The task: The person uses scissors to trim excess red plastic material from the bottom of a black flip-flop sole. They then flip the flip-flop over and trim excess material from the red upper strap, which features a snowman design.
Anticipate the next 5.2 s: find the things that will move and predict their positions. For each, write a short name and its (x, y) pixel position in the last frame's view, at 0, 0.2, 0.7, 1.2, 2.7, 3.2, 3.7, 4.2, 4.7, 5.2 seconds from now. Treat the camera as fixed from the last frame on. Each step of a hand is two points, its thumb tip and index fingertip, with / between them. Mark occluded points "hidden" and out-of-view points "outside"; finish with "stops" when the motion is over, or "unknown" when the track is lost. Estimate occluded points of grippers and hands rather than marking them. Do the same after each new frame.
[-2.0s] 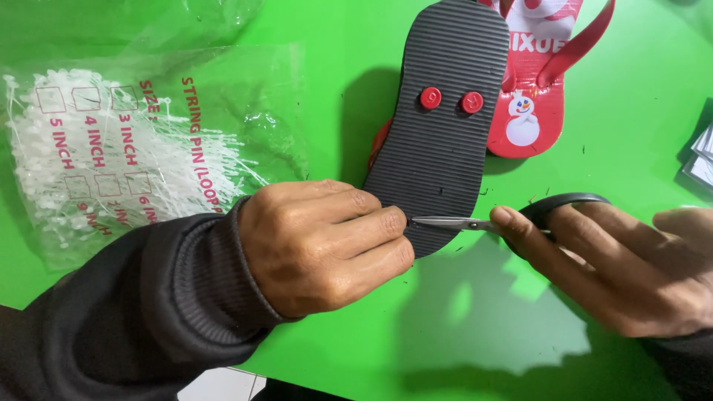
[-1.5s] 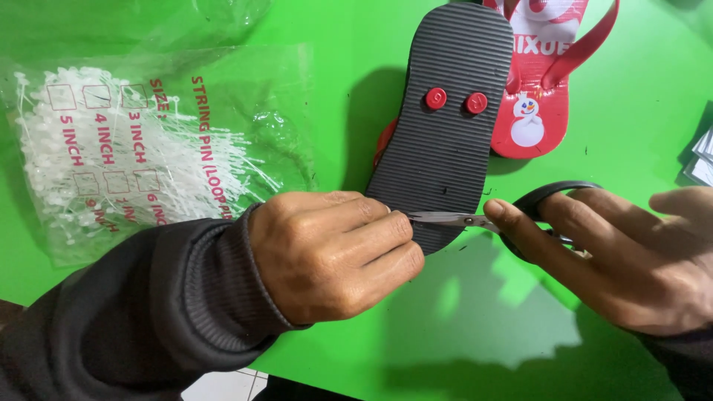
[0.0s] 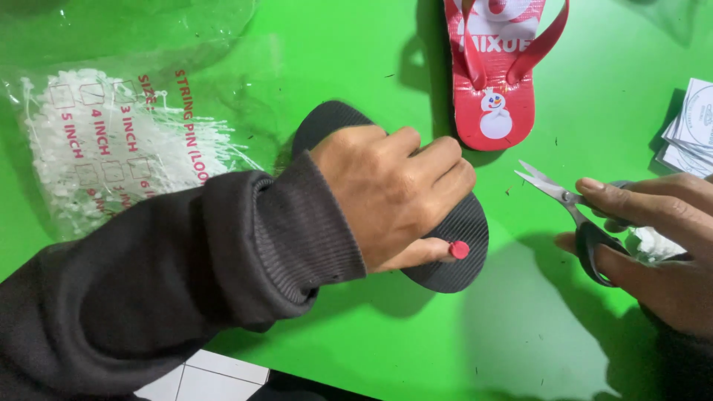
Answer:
red flip-flop with black sole: (390, 195) (392, 218) (400, 215) (386, 218) (394, 211) stops
black-handled scissors: (582, 212) (601, 242) (548, 282) (542, 280) (544, 265) (536, 269) (533, 269) (532, 271) (523, 275) (520, 275)
left hand: (457, 259)/(444, 179) (467, 241)/(453, 165) (487, 214)/(445, 167) (495, 238)/(462, 180) (496, 222)/(459, 172) (499, 228)/(459, 176) (499, 224)/(457, 173) (501, 225)/(460, 167) (498, 219)/(459, 168) (496, 215)/(459, 162)
right hand: (569, 245)/(590, 186) (594, 288)/(601, 207) (557, 300)/(556, 255) (554, 295)/(548, 252) (554, 279)/(546, 239) (554, 300)/(532, 245) (549, 297)/(532, 252) (550, 302)/(531, 248) (537, 301)/(529, 257) (532, 293)/(526, 260)

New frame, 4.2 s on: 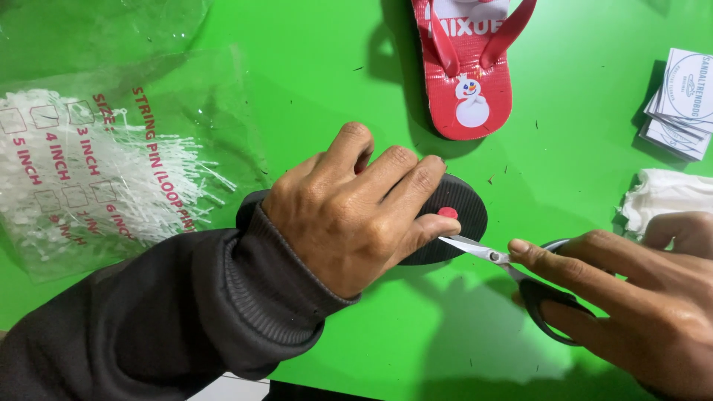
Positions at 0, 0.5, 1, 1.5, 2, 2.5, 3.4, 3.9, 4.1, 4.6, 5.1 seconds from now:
red flip-flop with black sole: (362, 218) (363, 218) (362, 216) (362, 213) (367, 206) (359, 199) stops
black-handled scissors: (516, 264) (507, 270) (504, 269) (498, 265) (516, 242) (513, 245) (520, 236) (505, 240) (518, 233) (513, 233) (506, 239)
left hand: (471, 224)/(427, 165) (468, 218)/(427, 167) (466, 214)/(425, 160) (460, 205)/(413, 159) (466, 254)/(443, 152) (443, 231)/(424, 245) (444, 233)/(421, 253) (447, 231)/(422, 252) (447, 232)/(422, 253) (448, 238)/(423, 255) (441, 237)/(421, 254)
right hand: (536, 294)/(512, 241) (524, 295)/(511, 251) (518, 287)/(509, 254) (509, 283)/(500, 253) (524, 260)/(522, 230) (516, 264)/(518, 229) (555, 236)/(523, 215) (516, 253)/(504, 228) (535, 250)/(519, 211) (506, 213)/(531, 241) (514, 267)/(514, 215)

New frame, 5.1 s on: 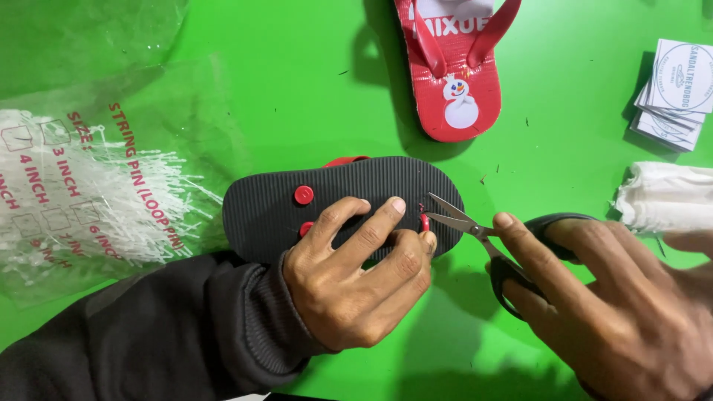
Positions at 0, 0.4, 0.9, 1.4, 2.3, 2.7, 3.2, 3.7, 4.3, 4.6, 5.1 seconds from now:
black-handled scissors: (497, 238) (502, 231) (509, 231) (501, 225) (501, 225) (494, 221) (514, 222) (501, 231) (492, 220) (505, 218) (507, 228)
right hand: (506, 267)/(504, 214) (509, 252)/(506, 208) (490, 206)/(525, 234) (508, 238)/(500, 198) (515, 246)/(498, 202) (500, 238)/(496, 198) (530, 247)/(519, 194) (521, 224)/(513, 219) (506, 237)/(495, 202) (513, 237)/(511, 190) (521, 225)/(515, 217)

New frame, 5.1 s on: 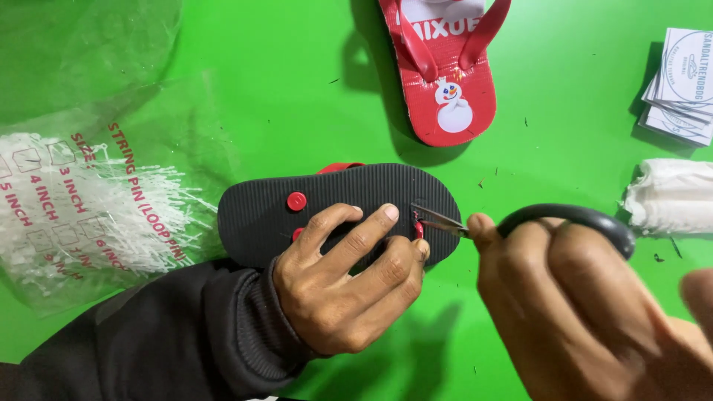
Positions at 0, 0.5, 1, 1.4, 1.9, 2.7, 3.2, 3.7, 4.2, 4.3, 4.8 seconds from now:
black-handled scissors: (492, 237) (491, 228) (487, 222) (511, 221) (489, 237) (509, 217) (487, 236) (486, 222) (493, 222) (497, 225) (486, 224)
right hand: (507, 235)/(501, 226) (499, 251)/(495, 201) (501, 245)/(490, 199) (517, 240)/(517, 194) (482, 234)/(515, 232) (517, 241)/(516, 189) (519, 259)/(499, 211) (497, 234)/(492, 195) (502, 238)/(495, 193) (508, 248)/(504, 199) (499, 240)/(492, 205)

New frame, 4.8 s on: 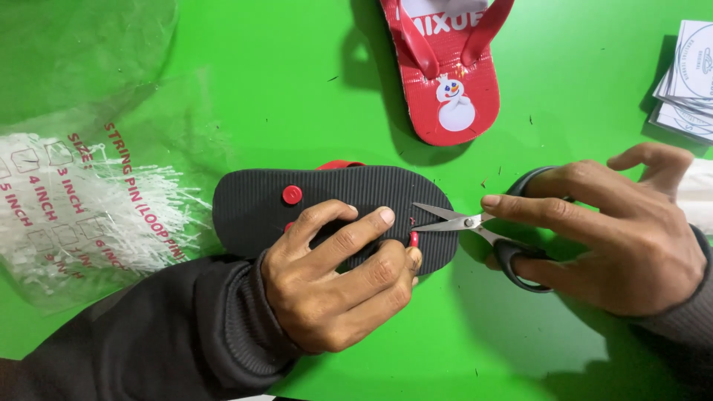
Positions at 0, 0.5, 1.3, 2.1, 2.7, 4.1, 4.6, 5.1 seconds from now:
red flip-flop with black sole: (335, 216) (318, 177) (348, 244) (359, 241) (350, 248) (324, 266) (327, 262) (331, 262)
black-handled scissors: (489, 224) (515, 211) (518, 210) (515, 209) (516, 209) (462, 257) (476, 227) (481, 246)
left hand: (419, 251)/(401, 271) (396, 245)/(407, 221) (369, 208)/(327, 105) (379, 261)/(387, 201) (381, 270)/(373, 222) (387, 276)/(386, 257) (392, 268)/(390, 261) (392, 261)/(392, 263)
right hand: (502, 240)/(495, 204) (502, 262)/(520, 190) (504, 259)/(523, 184) (500, 260)/(520, 185) (500, 257)/(520, 183) (436, 235)/(501, 290) (496, 228)/(467, 194) (492, 275)/(484, 219)

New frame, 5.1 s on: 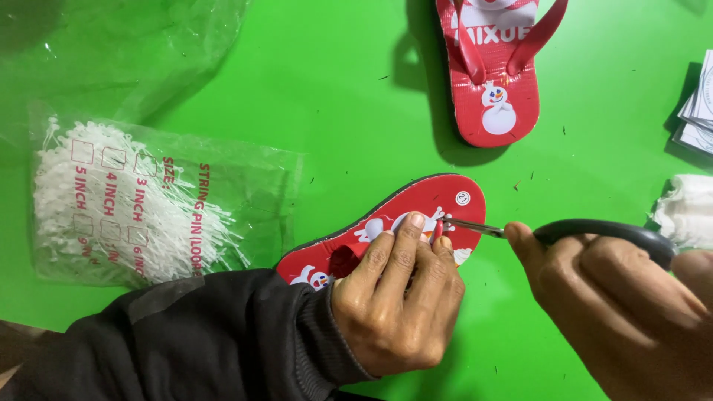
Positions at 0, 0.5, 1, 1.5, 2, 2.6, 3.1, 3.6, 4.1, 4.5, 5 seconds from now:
black-handled scissors: (528, 237) (505, 237) (516, 232) (535, 229) (524, 236) (525, 240) (514, 242) (500, 241) (538, 235) (520, 246) (529, 247)
left hand: (443, 246)/(439, 250) (445, 263)/(442, 248) (440, 256)/(440, 248) (443, 258)/(442, 250) (451, 259)/(447, 250) (457, 268)/(456, 252) (465, 262)/(447, 257) (442, 282)/(447, 253) (454, 274)/(443, 261) stops
right hand: (540, 264)/(530, 214) (484, 244)/(537, 269) (485, 211)/(553, 271) (548, 227)/(538, 200) (510, 207)/(572, 253) (519, 178)/(570, 245) (503, 201)/(551, 287) (476, 215)/(526, 275) (534, 193)/(596, 273) (516, 193)/(567, 252) (539, 221)/(558, 249)

